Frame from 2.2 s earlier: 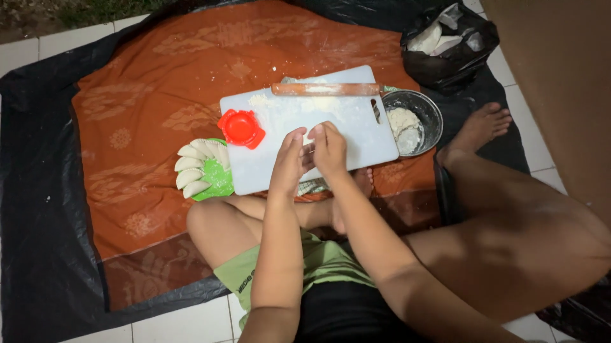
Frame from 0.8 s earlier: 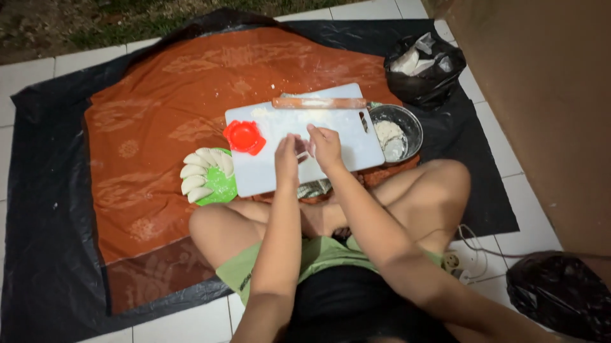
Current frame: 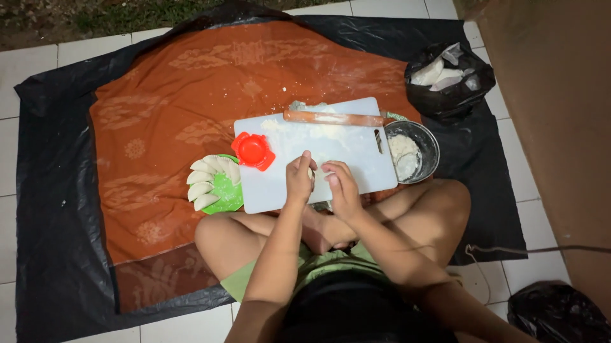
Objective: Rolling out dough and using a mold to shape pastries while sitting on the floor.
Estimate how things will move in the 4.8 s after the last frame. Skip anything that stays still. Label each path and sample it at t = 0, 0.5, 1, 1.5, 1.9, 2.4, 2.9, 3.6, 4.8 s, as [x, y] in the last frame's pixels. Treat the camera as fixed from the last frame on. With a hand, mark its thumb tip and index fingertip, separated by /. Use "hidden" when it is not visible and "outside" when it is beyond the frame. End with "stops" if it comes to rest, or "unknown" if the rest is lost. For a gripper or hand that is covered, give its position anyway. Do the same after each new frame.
piece of white dough: [311, 172] [326, 176] [321, 167] [317, 169] [320, 187] [312, 177] [328, 179] hidden [313, 170]
left hand: [305, 153]/[315, 168] [321, 160]/[330, 166] [307, 156]/[311, 165] [301, 150]/[312, 158] [311, 176]/[319, 177] [317, 165]/[321, 174] [300, 159]/[324, 163] [317, 160]/[322, 174] [286, 177]/[289, 176]
right hand: [335, 174]/[321, 167] [328, 165]/[334, 173] [334, 162]/[325, 153] [322, 171]/[314, 171] [322, 177]/[328, 192] [347, 180]/[334, 171] [334, 173]/[328, 177] [336, 187]/[329, 170] [323, 178]/[318, 164]

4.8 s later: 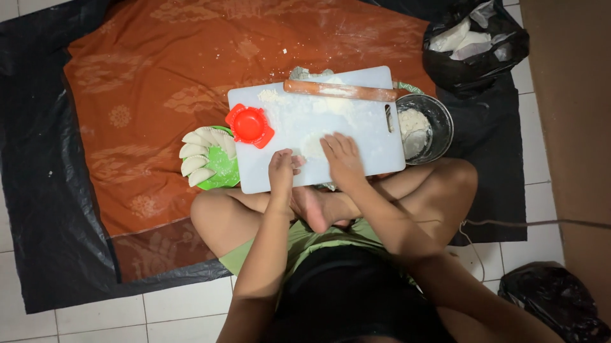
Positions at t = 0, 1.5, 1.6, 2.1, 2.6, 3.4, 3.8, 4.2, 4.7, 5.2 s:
piece of white dough: [316, 146] [338, 117] [342, 116] [363, 110] [331, 135] [333, 154] [321, 142] [316, 150] [319, 148] [323, 144]
red plastic pastry mold: [249, 126] [249, 126] [249, 126] [249, 126] [249, 126] [249, 126] [249, 126] [257, 127] [252, 118] [245, 112]
left hand: [288, 153]/[291, 152] [303, 165]/[306, 166] [303, 165]/[307, 167] [305, 168]/[308, 170] [308, 169]/[310, 172] [310, 169]/[311, 171] [310, 170]/[311, 173] [274, 147]/[259, 135] [258, 139]/[251, 128] [271, 136]/[259, 124]
right hand: [327, 155]/[322, 140] [339, 125]/[338, 110] [330, 122]/[325, 109] [365, 116]/[363, 103] [338, 137]/[332, 127] [337, 161]/[331, 150] [319, 154]/[319, 135] [310, 159]/[310, 143] [322, 152]/[318, 143] [362, 102]/[360, 82]

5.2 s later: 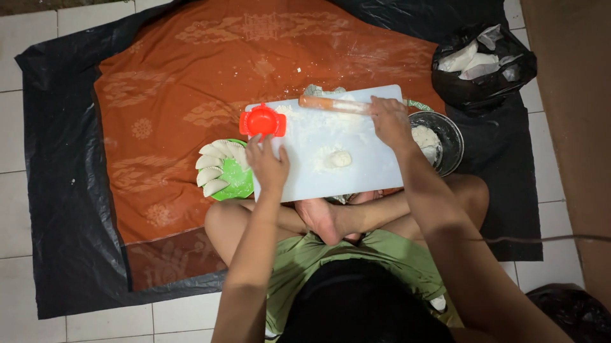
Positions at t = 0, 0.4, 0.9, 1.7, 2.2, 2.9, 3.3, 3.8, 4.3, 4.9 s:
wooden rolling pin: [351, 107] [340, 155] [345, 156] [339, 159] [340, 168] [340, 173] [339, 150] [339, 156] [345, 175] [350, 175]
left hand: [283, 149]/[272, 137] [321, 150]/[311, 140] [314, 171]/[310, 166] [298, 160]/[297, 158] [324, 176]/[317, 143] [317, 169]/[299, 148] [313, 135]/[294, 115] [316, 143]/[299, 125] [327, 177]/[302, 156] [336, 178]/[321, 155]
right hand: [372, 117]/[371, 97] [353, 158]/[348, 152] [324, 181]/[328, 154] [345, 164]/[354, 143] [351, 170]/[359, 151] [356, 166]/[363, 148] [352, 124]/[361, 114] [354, 132]/[364, 116] [362, 182]/[368, 161] [364, 180]/[369, 161]

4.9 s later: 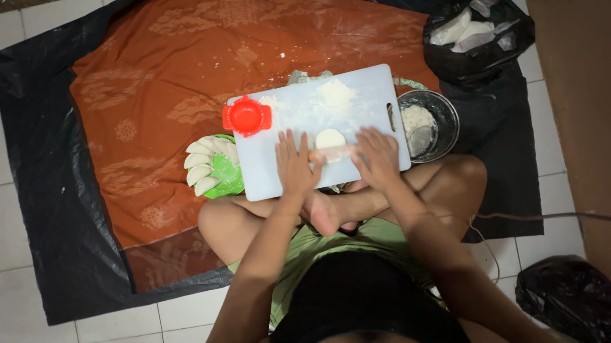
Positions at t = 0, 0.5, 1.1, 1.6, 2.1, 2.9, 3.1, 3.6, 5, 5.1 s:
wooden rolling pin: [336, 153] [356, 114] [346, 139] [330, 138] [333, 150] [328, 130] [328, 134] [324, 124] [338, 136] [353, 119]
left hand: [322, 157]/[305, 134] [340, 159]/[337, 142] [295, 149]/[279, 139] [307, 116]/[287, 101] [319, 141]/[295, 120] [307, 111]/[285, 96] [305, 116]/[285, 100] [299, 98]/[280, 83] [326, 175]/[325, 161] [332, 169]/[331, 154]
right hand: [351, 156]/[355, 136] [378, 143]/[383, 129] [379, 157]/[377, 147] [343, 105]/[347, 92] [348, 125]/[351, 109] [339, 91]/[346, 80] [344, 102]/[351, 88] [338, 84]/[343, 71] [372, 150]/[371, 139] [384, 146]/[391, 133]

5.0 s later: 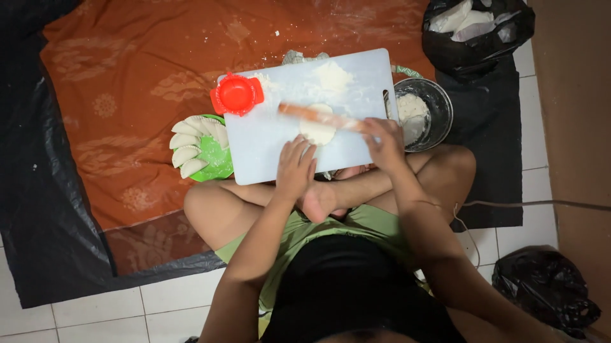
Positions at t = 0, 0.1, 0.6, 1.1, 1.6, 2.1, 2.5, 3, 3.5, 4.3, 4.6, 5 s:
piece of white dough: [318, 125] [318, 125] [326, 132] [333, 131] [322, 126] [323, 122] [323, 122] [323, 122] [323, 122] [323, 122] [330, 121] [328, 111]
wooden rolling pin: [330, 119] [346, 103] [381, 98] [389, 97] [387, 93] [331, 137] [324, 119] [326, 106] [328, 110] [335, 130] [369, 94] [375, 95]
left hand: [316, 159]/[316, 144] [321, 153]/[321, 137] [329, 124]/[321, 123] [324, 127]/[314, 124] [339, 156]/[338, 144] [309, 124]/[292, 107] [299, 94]/[282, 76] [300, 78]/[282, 59] [313, 86]/[294, 67] [330, 163]/[329, 159] [342, 145]/[336, 126] [328, 122]/[326, 121]
right hand: [363, 136]/[363, 124] [376, 133]/[383, 120] [383, 145]/[383, 127] [384, 142]/[388, 125] [383, 140]/[393, 119] [342, 142]/[337, 123] [336, 100]/[339, 80] [334, 81]/[338, 63] [345, 78]/[352, 62] [360, 141]/[363, 130] [385, 131]/[395, 115] [390, 139]/[398, 123]

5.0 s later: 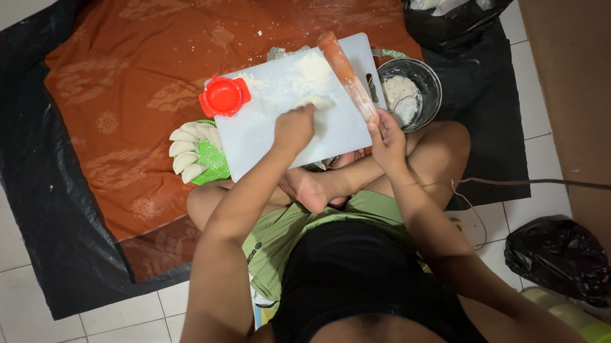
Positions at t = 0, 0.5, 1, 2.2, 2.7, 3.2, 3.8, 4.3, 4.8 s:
piece of white dough: [315, 106] [310, 121] [310, 121] [310, 121] [310, 121] [312, 117] stops
wooden rolling pin: [350, 83] [326, 125] [306, 105] [299, 92] [314, 132] [352, 76] [363, 76] [327, 124] [324, 128]
left hand: [310, 116]/[309, 114] [282, 143]/[276, 139] [275, 75]/[256, 62] [271, 58]/[248, 48] [294, 139]/[273, 120] [313, 141]/[307, 119] [303, 127]/[301, 119] [312, 117]/[292, 99] [318, 139]/[300, 115]
right hand: [370, 125]/[377, 108] [352, 139]/[351, 127] [312, 78]/[314, 61] [305, 49]/[318, 34] [331, 135]/[330, 113] [373, 112]/[381, 97] [380, 108]/[392, 95] [335, 120]/[338, 95] [337, 128]/[344, 106]

